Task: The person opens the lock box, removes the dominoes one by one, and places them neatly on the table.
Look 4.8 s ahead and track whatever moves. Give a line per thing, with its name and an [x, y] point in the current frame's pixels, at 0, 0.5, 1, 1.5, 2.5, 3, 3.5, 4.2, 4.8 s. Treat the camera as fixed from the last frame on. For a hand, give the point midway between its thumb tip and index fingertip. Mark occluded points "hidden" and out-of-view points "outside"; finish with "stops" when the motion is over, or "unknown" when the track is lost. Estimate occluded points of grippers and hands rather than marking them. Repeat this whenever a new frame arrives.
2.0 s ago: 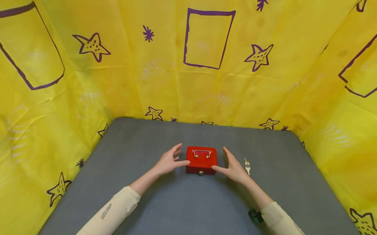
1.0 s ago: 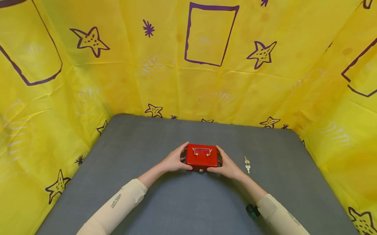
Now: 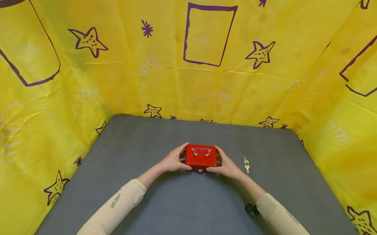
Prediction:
right hand: [209, 158] [210, 158] [209, 157] [209, 156] [210, 153] [210, 151] stops

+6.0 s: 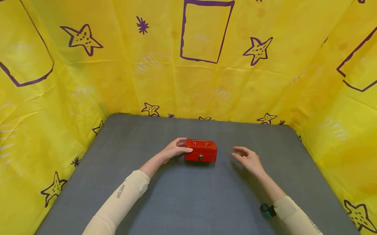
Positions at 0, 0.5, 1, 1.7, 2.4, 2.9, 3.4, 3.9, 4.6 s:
pair of small keys on a ring: [245, 161] [245, 161] [245, 160] [243, 161] [241, 160] [236, 154] [228, 153] [215, 159] [202, 161]
right hand: [232, 152] [245, 158] [245, 160] [244, 162] [241, 159] [234, 158] [227, 156] [214, 162] [203, 165]

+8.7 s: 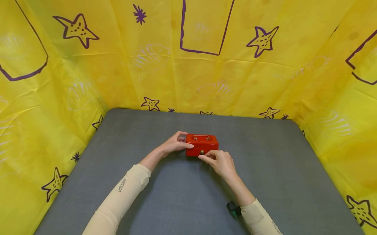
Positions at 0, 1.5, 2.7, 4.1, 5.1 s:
pair of small keys on a ring: [203, 155] [201, 157] [201, 157] [201, 162] [200, 171]
left hand: [187, 140] [187, 140] [188, 141] [188, 147] [188, 153]
right hand: [200, 159] [199, 158] [215, 145] [208, 146] [207, 153]

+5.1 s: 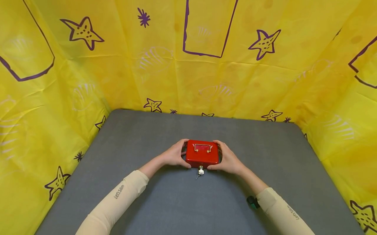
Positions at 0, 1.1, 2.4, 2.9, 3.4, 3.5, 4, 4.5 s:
right hand: [208, 154] [209, 153] [213, 137] [214, 132] [214, 130] [214, 130] [215, 131] [218, 132]

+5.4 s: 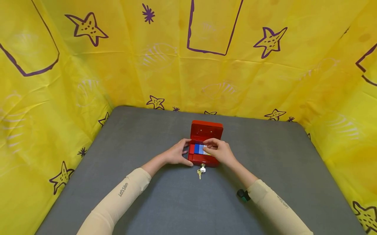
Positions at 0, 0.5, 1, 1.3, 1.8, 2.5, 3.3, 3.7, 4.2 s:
red domino: [192, 149] [192, 149] [192, 149] [192, 149] [192, 151] [192, 151] [197, 150] [201, 149] [210, 149]
right hand: [202, 147] [194, 150] [190, 151] [190, 153] [190, 153] [189, 153] [194, 152] [198, 151] [208, 149]

